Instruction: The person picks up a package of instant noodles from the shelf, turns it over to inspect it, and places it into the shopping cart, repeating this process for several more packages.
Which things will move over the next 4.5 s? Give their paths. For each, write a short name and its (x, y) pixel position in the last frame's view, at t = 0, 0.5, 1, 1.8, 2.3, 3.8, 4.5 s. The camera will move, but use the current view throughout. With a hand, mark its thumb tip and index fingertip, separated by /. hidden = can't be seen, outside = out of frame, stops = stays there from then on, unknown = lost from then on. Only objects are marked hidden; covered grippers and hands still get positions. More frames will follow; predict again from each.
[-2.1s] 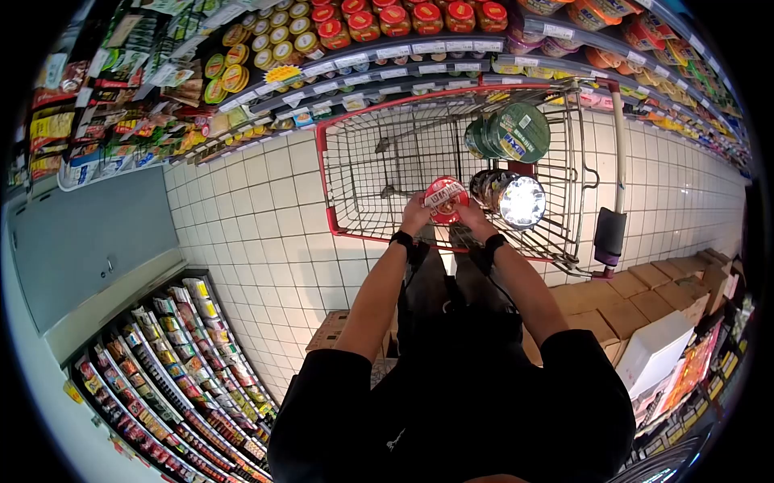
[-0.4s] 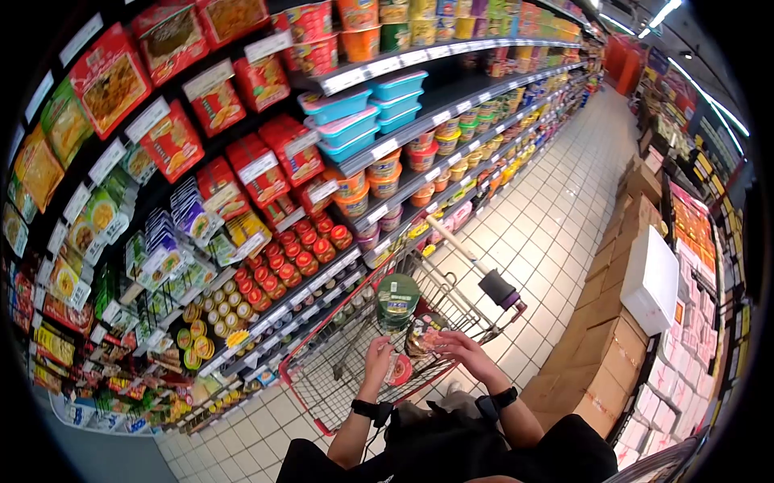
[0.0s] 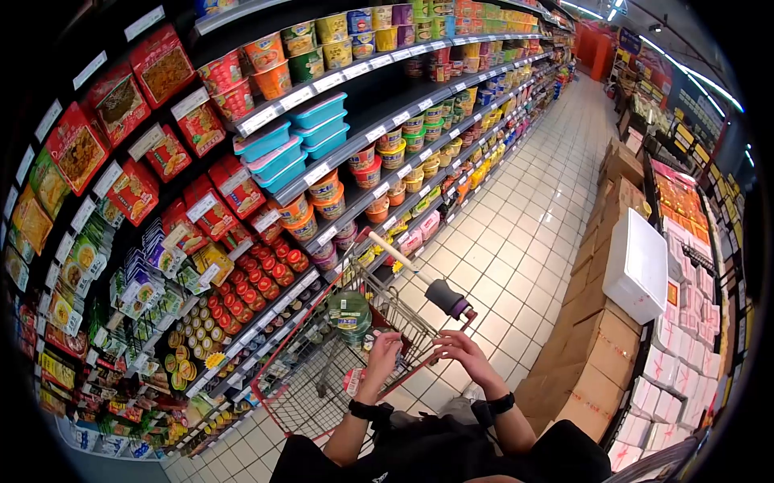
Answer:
pink and blue noodle box: (318, 110) (318, 110) (318, 110) (318, 110) (318, 110) (374, 119) (433, 159)
left hand: (399, 340)/(398, 332) (487, 309)/(481, 301) (485, 261)/(475, 252) (394, 161)/(382, 155) (342, 113)/(331, 112) (376, 122)/(378, 123) (431, 173)/(426, 173)
right hand: (449, 345)/(442, 329) (560, 314)/(551, 301) (569, 274)/(560, 266) (483, 159)/(470, 152) (406, 97)/(393, 92) (415, 95)/(400, 88) (473, 138)/(456, 125)

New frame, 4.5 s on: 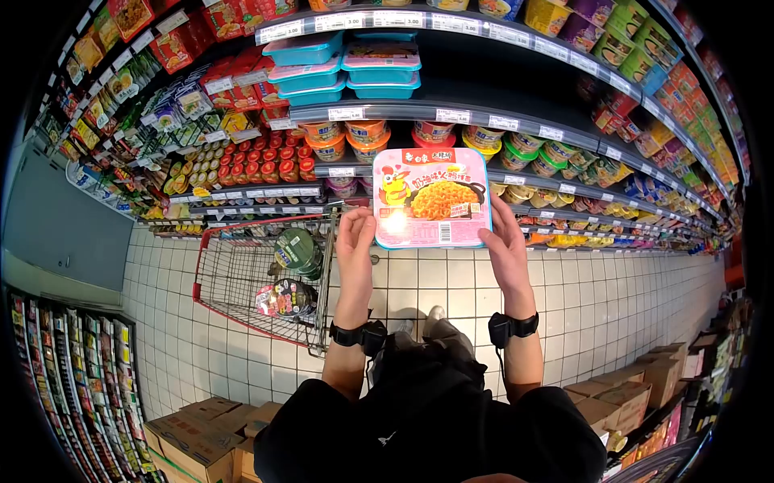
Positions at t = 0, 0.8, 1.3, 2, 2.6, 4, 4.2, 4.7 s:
pink and blue noodle box: (432, 198) (426, 332) (407, 366) (258, 311) (234, 251) (274, 265) stops
left hand: (370, 217)/(371, 212) (382, 379)/(372, 352) (363, 403)/(357, 382) (213, 324)/(214, 307) (208, 251)/(212, 247) (257, 256)/(258, 258) (257, 256)/(258, 259) (220, 250)/(228, 251)
right hand: (481, 229)/(488, 190) (481, 362)/(484, 326) (456, 396)/(454, 364) (275, 340)/(276, 312) (228, 251)/(240, 243) (275, 261)/(284, 260) (274, 262)/(283, 262) (233, 252)/(237, 248)

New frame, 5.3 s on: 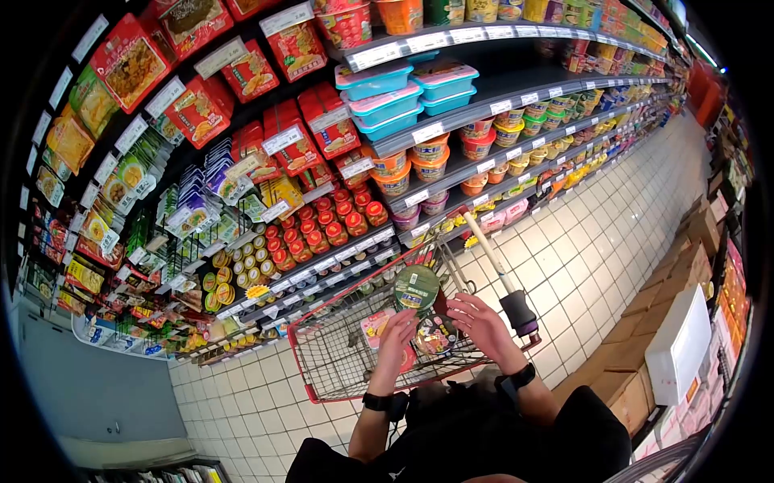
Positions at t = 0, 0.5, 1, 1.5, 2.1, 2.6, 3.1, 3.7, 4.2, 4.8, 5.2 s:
pink and blue noodle box: (444, 77) (444, 77) (444, 77) (444, 77) (444, 77) (444, 77) (442, 77) (462, 77) (497, 98) (540, 148) (569, 204)
left hand: (402, 321)/(409, 307) (531, 306)/(532, 294) (588, 262)/(586, 254) (546, 200)/(541, 193) (479, 100)/(461, 98) (468, 86)/(442, 89) (455, 83)/(434, 88) (469, 84)/(460, 83) (498, 112)/(501, 117) (556, 168)/(538, 163) (587, 234)/(569, 227)
right hand: (478, 308)/(459, 293) (596, 296)/(579, 284) (652, 269)/(637, 258) (624, 201)/(608, 191) (554, 105)/(538, 99) (507, 72)/(495, 68) (481, 67)/(473, 66) (501, 71)/(492, 65) (542, 95)/(530, 83) (582, 141)/(569, 125) (607, 191)/(596, 179)

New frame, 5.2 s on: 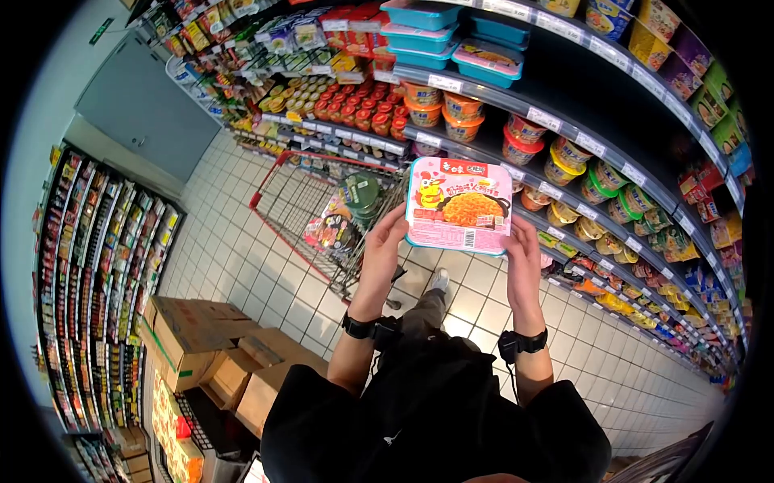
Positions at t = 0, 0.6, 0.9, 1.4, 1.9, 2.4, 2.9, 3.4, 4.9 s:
pink and blue noodle box: (458, 205) (412, 264) (333, 261) (237, 260) (230, 229) (266, 174) (291, 177) (321, 183) (329, 199)
left hand: (405, 218)/(409, 202) (362, 271)/(370, 253) (290, 267)/(298, 250) (212, 268)/(217, 256) (208, 236)/(212, 227) (242, 175)/(246, 167) (270, 175)/(274, 170) (302, 174)/(307, 174) (296, 166)/(302, 171)
right hand: (505, 236)/(509, 214) (449, 292)/(459, 269) (360, 286)/(368, 268) (247, 275)/(256, 261) (237, 238)/(245, 226) (272, 181)/(282, 175) (295, 176)/(308, 177) (326, 181)/(336, 186) (305, 172)/(313, 171)

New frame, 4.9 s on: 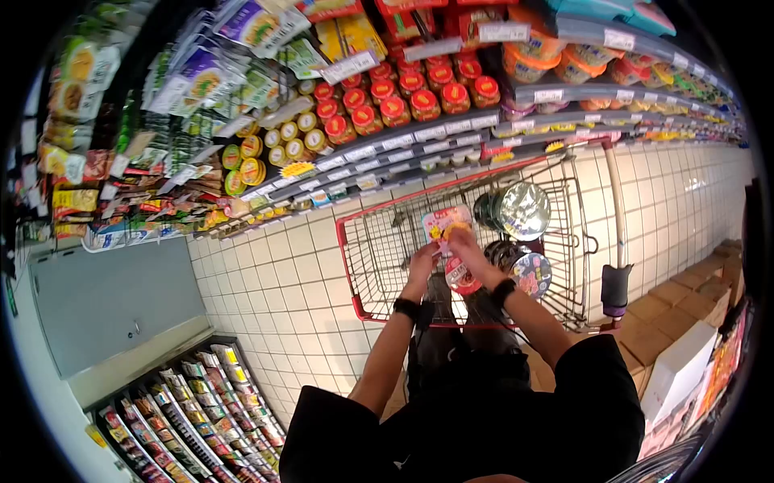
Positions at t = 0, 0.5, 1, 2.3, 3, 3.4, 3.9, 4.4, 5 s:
left hand: (434, 243)/(439, 240) (464, 290)/(474, 279) (444, 340)/(460, 323) (510, 411)/(524, 398) (655, 374)/(660, 358) (677, 357)/(678, 345) (694, 323)/(696, 310) (700, 215)/(698, 199) (708, 104)/(687, 79)
right hand: (449, 240)/(450, 228) (518, 303)/(510, 278) (533, 353)/(532, 330) (568, 445)/(585, 426) unknown

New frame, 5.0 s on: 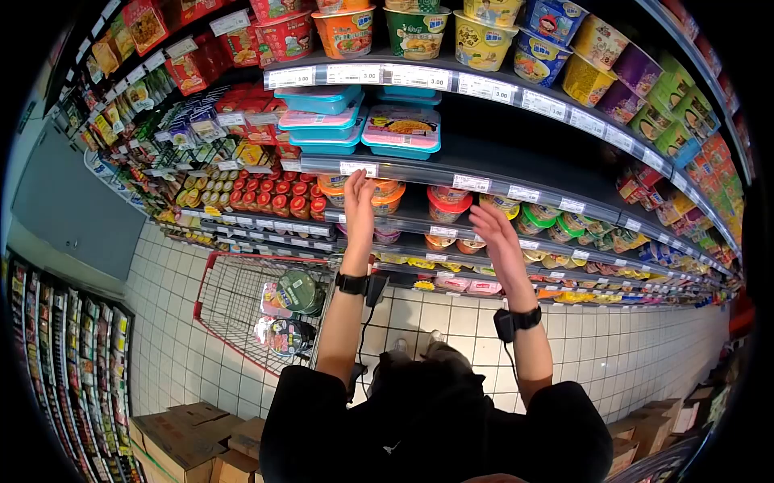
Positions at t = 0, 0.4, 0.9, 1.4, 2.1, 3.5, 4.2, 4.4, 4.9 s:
pink and blue noodle box: (402, 129) (402, 129) (403, 126) (413, 128) (413, 219) (351, 417) (281, 399) (247, 367) (208, 298)
left hand: (369, 179)/(361, 165) (368, 144)/(364, 140) (371, 132)/(368, 132) (366, 139)/(374, 136) (360, 228)/(361, 229) (299, 429)/(301, 413) (236, 405)/(236, 390) (205, 369)/(207, 355) (179, 296)/(183, 286)
right hand: (487, 224)/(482, 200) (454, 149)/(455, 137) (433, 137)/(439, 132) (450, 139)/(451, 132) (450, 245)/(457, 224) (374, 454)/(384, 440) (299, 434)/(305, 417) (259, 396)/(264, 382) (203, 313)/(212, 302)

